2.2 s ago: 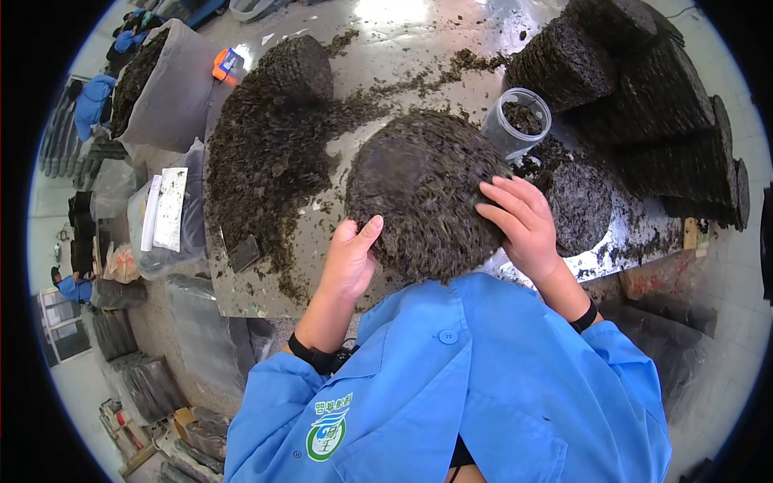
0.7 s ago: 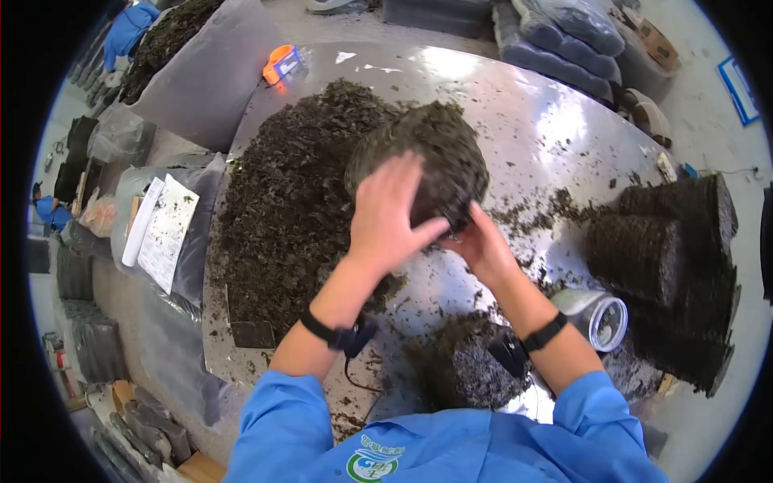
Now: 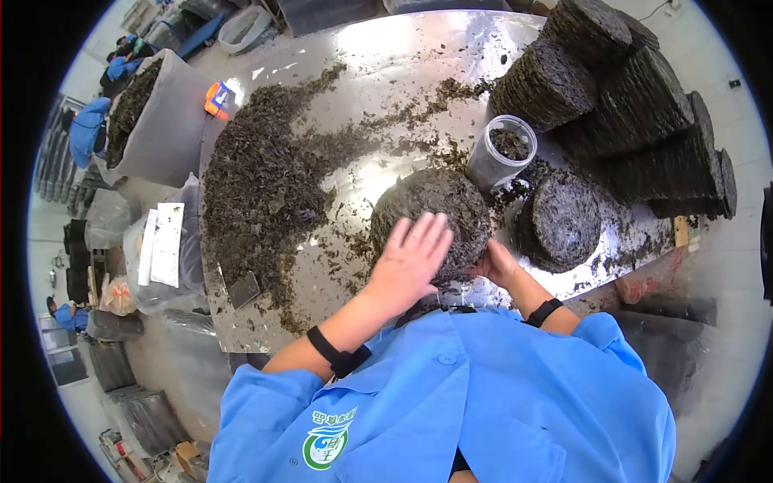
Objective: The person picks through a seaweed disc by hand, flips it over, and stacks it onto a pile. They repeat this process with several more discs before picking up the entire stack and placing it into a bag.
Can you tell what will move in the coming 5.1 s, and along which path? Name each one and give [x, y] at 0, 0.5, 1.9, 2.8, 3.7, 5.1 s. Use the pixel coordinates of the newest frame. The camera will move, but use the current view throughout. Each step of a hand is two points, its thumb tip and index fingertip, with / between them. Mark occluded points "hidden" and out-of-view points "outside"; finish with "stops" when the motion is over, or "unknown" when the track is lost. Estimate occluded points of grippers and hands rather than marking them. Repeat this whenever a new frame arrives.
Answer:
stack of seaweed discs: [430, 225] [453, 241] [448, 247] stops
round dark seaweed disc: [430, 222] [577, 220] [577, 220] [577, 220] hidden hidden
round dark seaweed disc: hidden hidden [446, 235] [427, 202] [576, 220] hidden
round dark seaweed disc: hidden hidden hidden hidden [444, 236] [560, 205]
left hand: [436, 287]/[446, 233] [416, 279]/[445, 246] [442, 287]/[451, 251] [408, 260]/[398, 235] [437, 290]/[441, 249] [448, 290]/[444, 251]
right hand: [482, 234]/[467, 238] [493, 249]/[486, 240] [597, 233]/[612, 213] [511, 226]/[506, 195] [612, 224]/[622, 206] [604, 223]/[603, 216]

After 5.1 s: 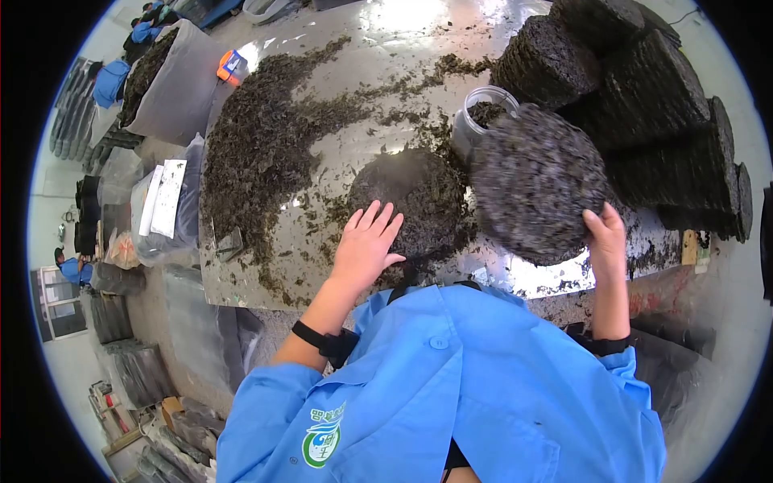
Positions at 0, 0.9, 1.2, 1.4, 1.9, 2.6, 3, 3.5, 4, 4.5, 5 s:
round dark seaweed disc: [537, 184] [553, 198] [553, 198] [553, 198] [553, 198] hidden hidden hidden hidden hidden hidden
round dark seaweed disc: [408, 203] [408, 203] [408, 203] [408, 203] [358, 160] [463, 159] [549, 196] stops
left hand: [401, 259]/[400, 217] [376, 259]/[392, 242] [375, 260]/[389, 244] [375, 260]/[390, 243] [335, 221]/[329, 200] [415, 251]/[382, 196] [397, 262]/[405, 217] [395, 259]/[407, 224] [398, 252]/[409, 222] [395, 258]/[404, 228] [384, 254]/[397, 223]
right hand: [585, 209]/[585, 201] [426, 188]/[421, 163] [389, 187]/[387, 176] [387, 188]/[389, 181] [485, 98]/[490, 93] [523, 172]/[517, 156] [591, 206]/[597, 179] [434, 190]/[434, 179] [427, 175]/[427, 173] [424, 151]/[425, 149] [406, 143]/[407, 145]

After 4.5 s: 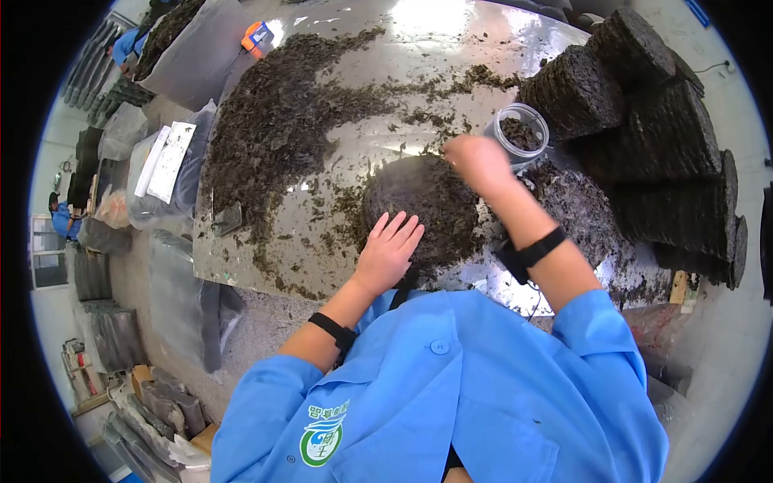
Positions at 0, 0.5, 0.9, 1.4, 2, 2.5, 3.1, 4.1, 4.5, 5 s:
round dark seaweed disc: [422, 210] [422, 210] [391, 157] [552, 177] [579, 225] hidden hidden hidden hidden hidden
round dark seaweed disc: hidden hidden hidden [422, 210] [414, 172] [537, 180] [584, 219] stops
round dark seaweed disc: hidden hidden hidden hidden [420, 212] [420, 212] [420, 212] [420, 212] [410, 185] [396, 189]
left hand: [406, 258]/[422, 230] [396, 253]/[416, 224] [342, 192]/[345, 175] [421, 267]/[424, 217] [372, 214]/[368, 191] [425, 257]/[405, 197] [406, 260]/[422, 226] [382, 232]/[405, 210] [374, 220]/[391, 200] [383, 224]/[398, 201]
right hand: [453, 157]/[455, 154] [437, 145]/[436, 147] [522, 116]/[521, 114] [603, 199]/[600, 183] [503, 222]/[514, 185] [585, 207]/[585, 193] [446, 205]/[447, 197] [506, 141]/[507, 137] [494, 192]/[495, 167] [424, 249]/[428, 237]

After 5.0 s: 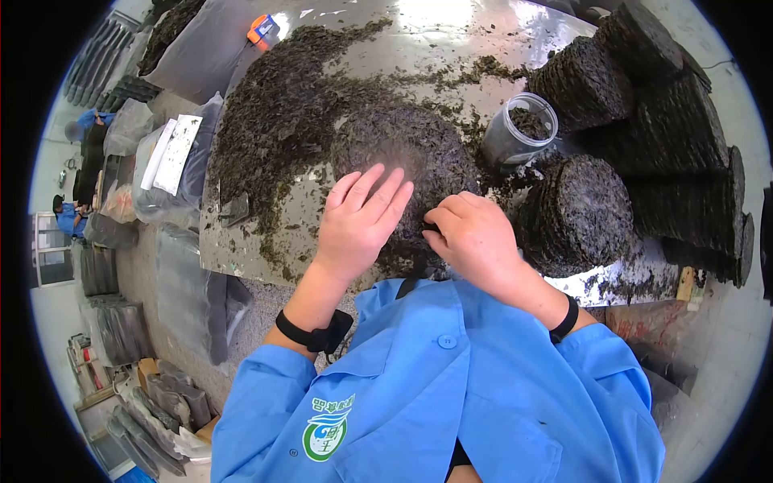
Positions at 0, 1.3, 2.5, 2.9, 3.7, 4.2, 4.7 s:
round dark seaweed disc: [405, 175] [481, 168] [623, 183] stops
round dark seaweed disc: hidden hidden [429, 204] [429, 194] [414, 159] [410, 180] [392, 187]
left hand: [392, 209]/[408, 186] [403, 185]/[403, 171] [410, 259]/[429, 224] [390, 224]/[413, 212] [346, 218]/[324, 168] [384, 225]/[400, 210] [384, 234]/[395, 231]
right hand: [434, 235]/[437, 223] [539, 177]/[536, 158] [541, 241]/[552, 217] [527, 227]/[531, 205] [485, 191]/[495, 174] [485, 191]/[491, 165] [482, 197]/[482, 185]

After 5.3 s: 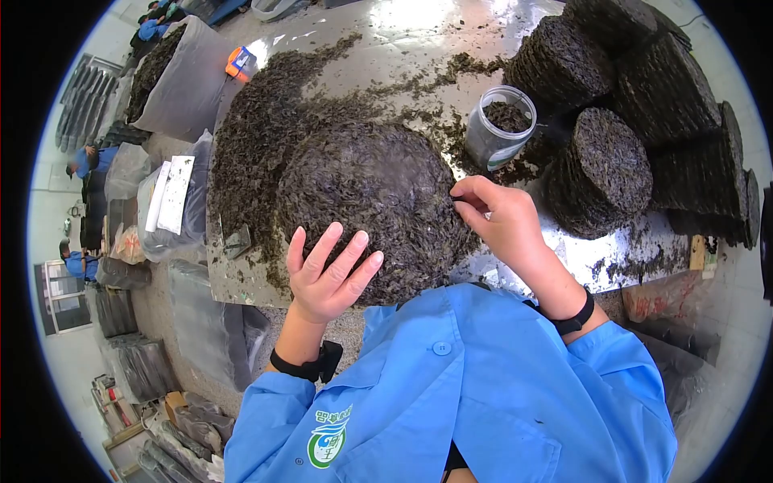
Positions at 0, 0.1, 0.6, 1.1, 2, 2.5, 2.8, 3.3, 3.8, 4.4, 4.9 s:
round dark seaweed disc: [368, 211] [371, 212] [367, 183] [430, 181] [624, 162] stops
round dark seaweed disc: hidden hidden [416, 217] [416, 217] [416, 217] [416, 217] [416, 217] [416, 217] [416, 217] [382, 174] [390, 185]
left hand: [366, 260]/[376, 256] [370, 262]/[380, 258] [334, 223]/[330, 202] [368, 227]/[373, 197] [405, 269]/[412, 233] [406, 269]/[412, 234] [406, 269]/[412, 234] [407, 268]/[412, 233] [407, 265]/[411, 231] [315, 204]/[321, 197] [345, 216]/[349, 207]
right hand: [461, 206]/[460, 191] [463, 204]/[463, 193] [536, 110]/[535, 99] [486, 188]/[487, 165] [416, 210]/[413, 201] [412, 208]/[414, 203] [412, 205]/[411, 199] [408, 200]/[410, 197] [406, 186]/[409, 185] [453, 165]/[453, 148] [435, 190]/[430, 174]

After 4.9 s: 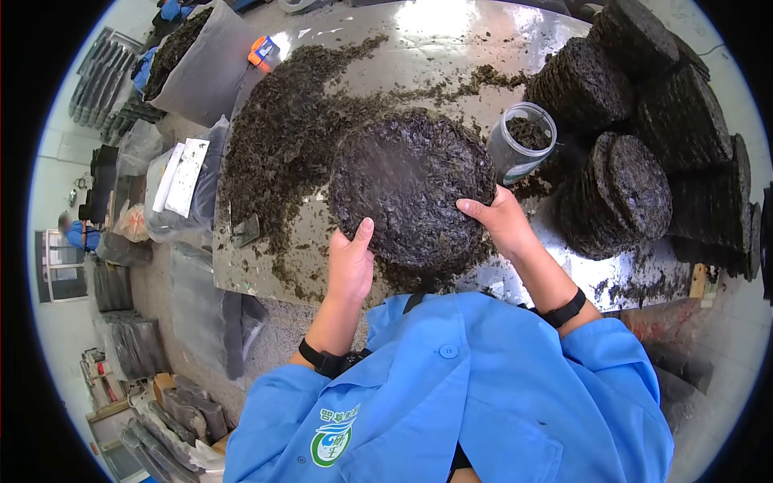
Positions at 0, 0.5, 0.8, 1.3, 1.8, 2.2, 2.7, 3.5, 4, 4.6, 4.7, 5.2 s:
round dark seaweed disc: [413, 191] [451, 240] [452, 254] [651, 190] [643, 190] [643, 190] [643, 190] [643, 190] hidden hidden hidden hidden
round dark seaweed disc: hidden hidden hidden [430, 223] [450, 164] [462, 181] [439, 187] [464, 192] [641, 187] stops
round dark seaweed disc: hidden hidden hidden hidden [431, 223] [431, 223] [431, 223] [431, 223] [431, 223] [432, 189] [438, 184] [437, 196]
left hand: [368, 217]/[371, 208] [389, 244]/[405, 229] [385, 242]/[383, 212] [417, 272]/[427, 236] [410, 191]/[411, 171] [428, 200]/[436, 184] [394, 235]/[408, 221] [397, 223]/[398, 212] [415, 265]/[422, 234] [400, 259]/[379, 215] [388, 247]/[364, 205] [382, 220]/[403, 203]
right hand: [458, 200]/[454, 184] [502, 199]/[491, 173] [515, 210]/[496, 190] [691, 227]/[701, 221] [539, 177]/[530, 167] [542, 192]/[527, 181] [503, 213]/[509, 181] [515, 210]/[514, 198] [670, 211]/[678, 190] [488, 202]/[485, 183] [496, 201]/[495, 183] [520, 193]/[507, 179]

